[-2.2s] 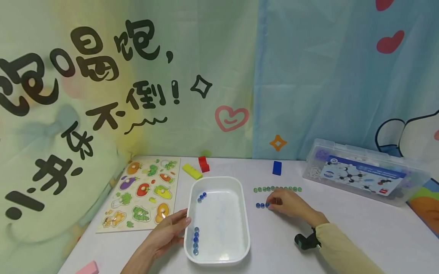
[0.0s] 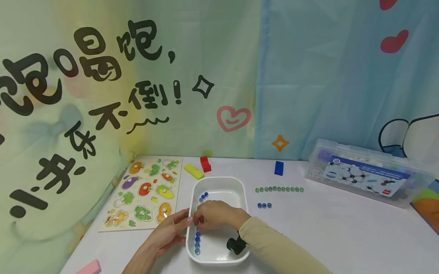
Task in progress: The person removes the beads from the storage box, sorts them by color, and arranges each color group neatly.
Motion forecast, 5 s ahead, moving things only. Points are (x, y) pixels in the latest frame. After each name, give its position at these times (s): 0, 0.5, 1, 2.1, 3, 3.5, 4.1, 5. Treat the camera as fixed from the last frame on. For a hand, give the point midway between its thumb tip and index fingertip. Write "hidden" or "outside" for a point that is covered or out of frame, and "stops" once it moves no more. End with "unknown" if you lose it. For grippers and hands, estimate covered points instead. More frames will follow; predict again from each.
blue glass bead: (198, 228) (200, 227) (209, 205) (274, 204) stops
right hand: (204, 225) (205, 228) (215, 206) (277, 203) (276, 195) (236, 197) (204, 224) (203, 229)

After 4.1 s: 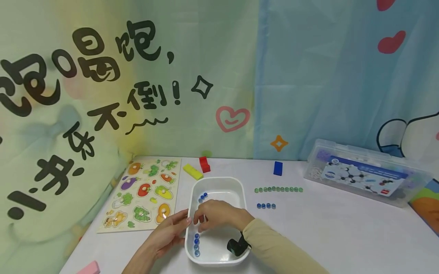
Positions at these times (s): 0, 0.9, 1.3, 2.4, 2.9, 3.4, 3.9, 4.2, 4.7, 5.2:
blue glass bead: (197, 235) (196, 232) (201, 214) (277, 201) (277, 206) stops
dark blue glass bead: (196, 241) (196, 241) (196, 241) (196, 241) (196, 241) (196, 241) (196, 241) (196, 241) (196, 241) (199, 230)
right hand: (204, 225) (203, 229) (208, 213) (279, 200) (281, 205) (281, 204) (280, 199) (255, 197) (208, 213) (204, 232)

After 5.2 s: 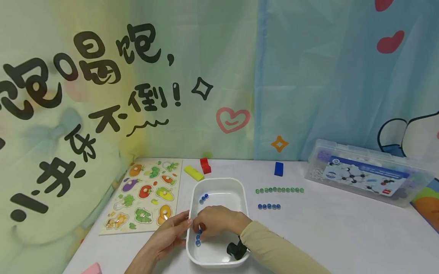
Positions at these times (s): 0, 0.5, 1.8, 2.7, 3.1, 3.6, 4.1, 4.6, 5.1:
dark blue glass bead: (200, 231) (201, 232) (283, 204) stops
right hand: (206, 233) (208, 230) (286, 204) (287, 206) (287, 197) (253, 189) (209, 213) (206, 232) (206, 232)

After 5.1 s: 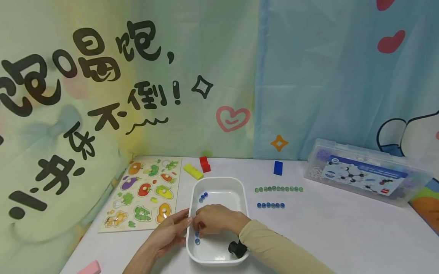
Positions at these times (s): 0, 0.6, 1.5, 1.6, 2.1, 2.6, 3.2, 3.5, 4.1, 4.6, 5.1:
blue glass bead: (198, 234) (206, 216) (287, 202) stops
right hand: (205, 231) (214, 215) (291, 201) (291, 203) (290, 204) (290, 204) (283, 196) (255, 190) (206, 222) (205, 238) (205, 232)

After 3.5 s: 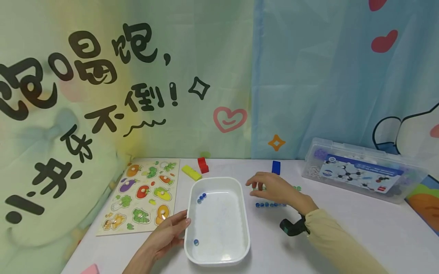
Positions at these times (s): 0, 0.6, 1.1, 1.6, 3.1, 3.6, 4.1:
blue glass bead: (196, 242) (196, 242) (196, 242) (196, 237) (289, 203) stops
right hand: (253, 190) (204, 223) (204, 239) (204, 233) (294, 202) (294, 203) (291, 194)

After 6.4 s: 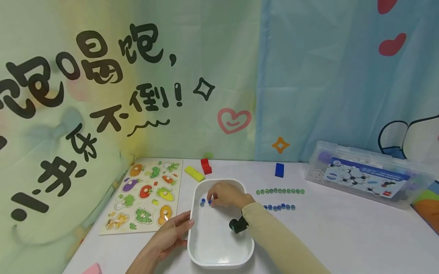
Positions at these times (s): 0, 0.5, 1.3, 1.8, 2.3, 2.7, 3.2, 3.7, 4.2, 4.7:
dark blue glass bead: (210, 202) (235, 178) (297, 204) stops
right hand: (215, 201) (241, 181) (299, 204) (301, 206) (300, 199) (283, 181) (223, 187) (210, 204) (207, 206) (213, 197)

